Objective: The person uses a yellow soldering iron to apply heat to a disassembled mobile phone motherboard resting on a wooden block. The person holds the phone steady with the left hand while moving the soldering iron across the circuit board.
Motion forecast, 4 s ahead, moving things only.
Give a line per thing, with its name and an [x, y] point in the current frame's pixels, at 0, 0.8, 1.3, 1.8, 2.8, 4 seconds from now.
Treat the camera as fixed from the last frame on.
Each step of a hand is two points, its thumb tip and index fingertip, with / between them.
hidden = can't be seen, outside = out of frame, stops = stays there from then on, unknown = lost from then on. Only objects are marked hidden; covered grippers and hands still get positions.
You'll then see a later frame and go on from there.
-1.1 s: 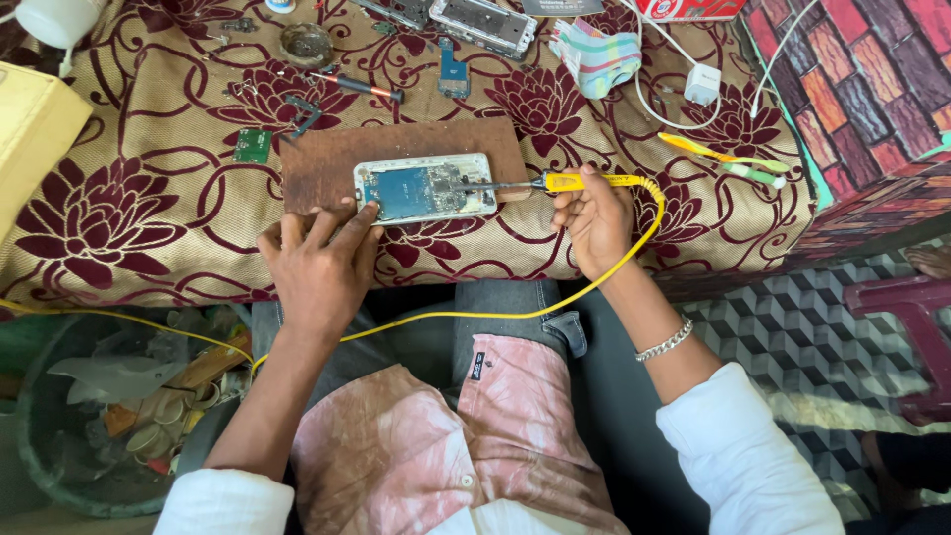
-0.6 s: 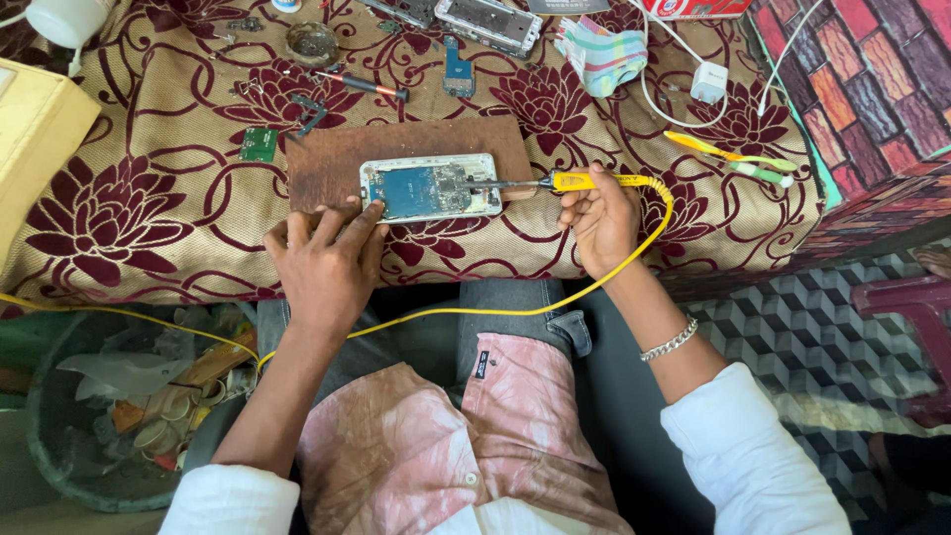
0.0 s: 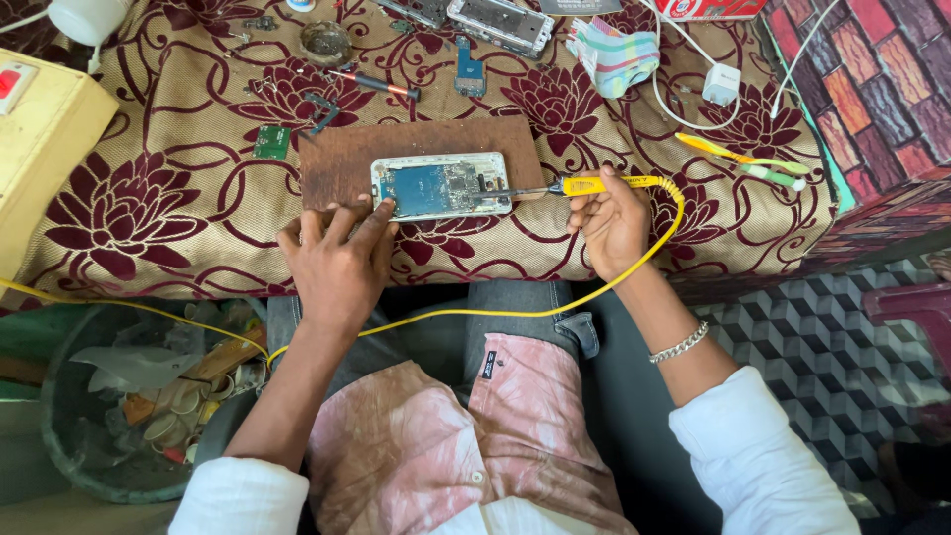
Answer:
yellow soldering iron: [580, 186] [573, 184] [565, 184] [562, 185] stops
right hand: [612, 170]/[585, 178] [603, 169]/[577, 180] [593, 170]/[574, 180] [589, 173]/[573, 185] [581, 176]/[568, 181] [581, 176]/[569, 183]

